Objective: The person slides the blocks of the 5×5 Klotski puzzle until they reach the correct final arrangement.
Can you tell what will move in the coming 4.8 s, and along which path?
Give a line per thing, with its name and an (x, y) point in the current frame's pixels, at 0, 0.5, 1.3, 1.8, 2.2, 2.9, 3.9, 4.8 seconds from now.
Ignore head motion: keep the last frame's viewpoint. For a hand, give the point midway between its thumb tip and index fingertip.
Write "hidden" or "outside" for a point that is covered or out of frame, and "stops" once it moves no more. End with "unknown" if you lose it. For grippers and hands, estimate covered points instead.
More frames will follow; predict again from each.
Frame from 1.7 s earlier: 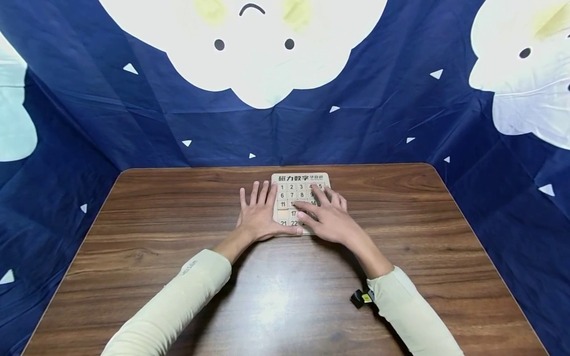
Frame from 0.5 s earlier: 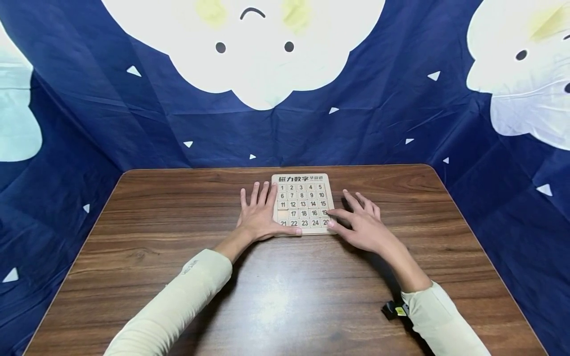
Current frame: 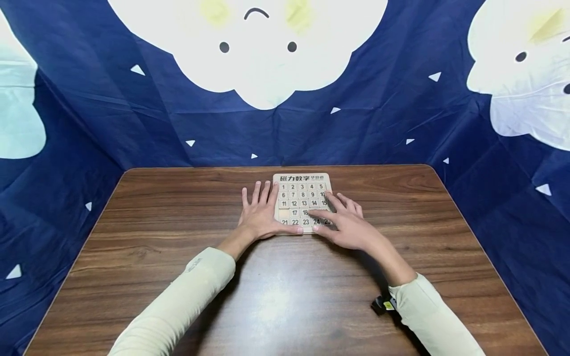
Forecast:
right hand: (304, 221) (283, 220) (291, 218) (307, 216) (299, 219) (319, 217) (319, 220) (312, 227)

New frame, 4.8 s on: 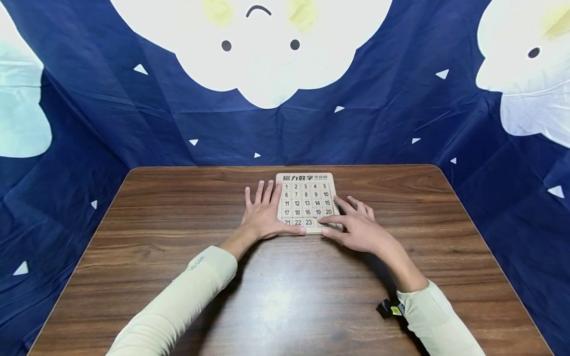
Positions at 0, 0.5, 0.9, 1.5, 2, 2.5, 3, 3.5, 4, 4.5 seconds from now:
number 22 tile: (298, 222) (298, 222) (298, 222) (298, 222) (309, 223) hidden hidden hidden (308, 221) (308, 213)
right hand: (315, 227) (314, 227) (302, 231) (298, 230) (304, 228) (293, 221) (294, 230) (296, 220) (298, 225) (298, 219)

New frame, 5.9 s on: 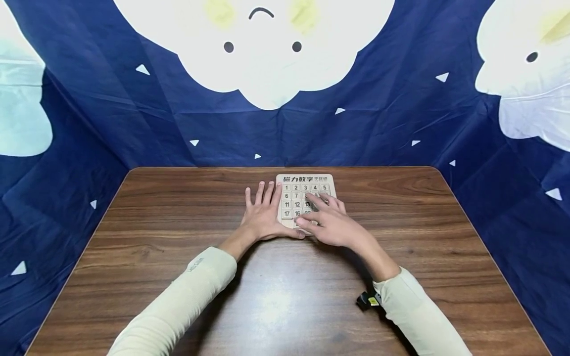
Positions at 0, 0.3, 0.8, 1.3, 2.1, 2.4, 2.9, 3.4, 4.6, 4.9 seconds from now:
number 17 tile: (287, 214) (287, 219) (288, 224) (288, 224) (289, 223) (296, 224) (297, 224) hidden (297, 221) (297, 212)
number 16 tile: (297, 214) (297, 214) (298, 214) (288, 214) (288, 214) (288, 214) (288, 214) (288, 222) stops
number 21 tile: (297, 222) (298, 223) (299, 224) (297, 223) (288, 215) stops

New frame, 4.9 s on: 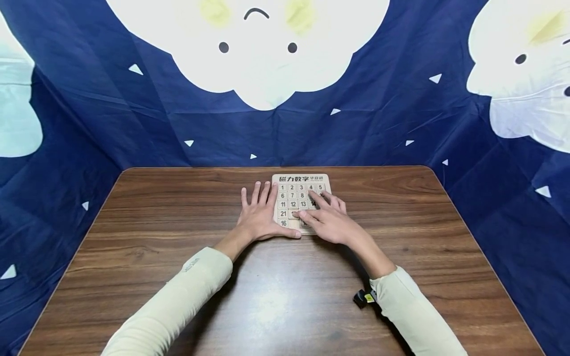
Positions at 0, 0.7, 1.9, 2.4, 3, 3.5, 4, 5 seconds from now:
number 18 tile: (303, 223) (299, 223) (294, 224) (294, 224) (294, 224) (294, 224) (291, 224) (286, 223)

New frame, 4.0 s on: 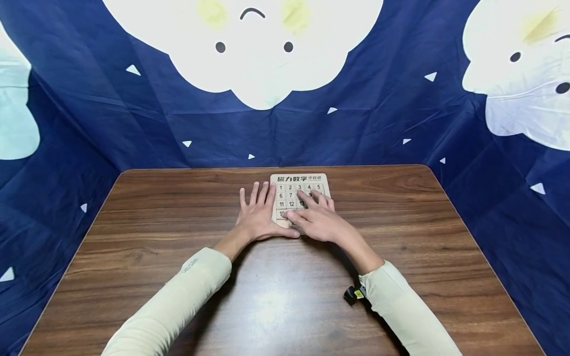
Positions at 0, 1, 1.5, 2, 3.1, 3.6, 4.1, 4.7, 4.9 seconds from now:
number 21 tile: (292, 213) (292, 213) (293, 220) (293, 223) (293, 223) (294, 222) (304, 222) hidden hidden
right hand: (280, 214) (281, 219) (290, 219) (297, 212) (297, 214) (290, 221) (300, 219) (282, 221) (290, 220)

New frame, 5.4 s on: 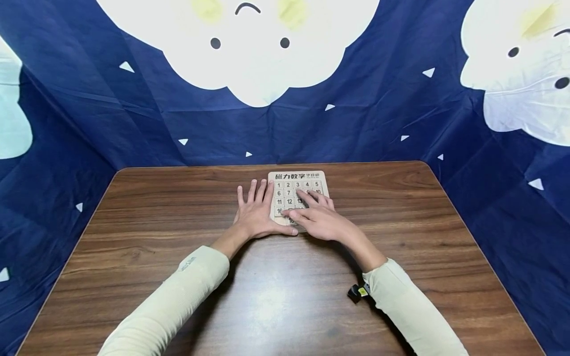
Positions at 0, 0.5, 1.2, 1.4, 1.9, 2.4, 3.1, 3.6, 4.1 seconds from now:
number 18 tile: (290, 221) (290, 221) (290, 221) (291, 220) (290, 211) (289, 211) (289, 211) (290, 211) (300, 211)
right hand: (280, 214) (281, 220) (280, 213) (287, 216) (288, 209) (294, 218) (295, 215) (286, 219) (296, 215)

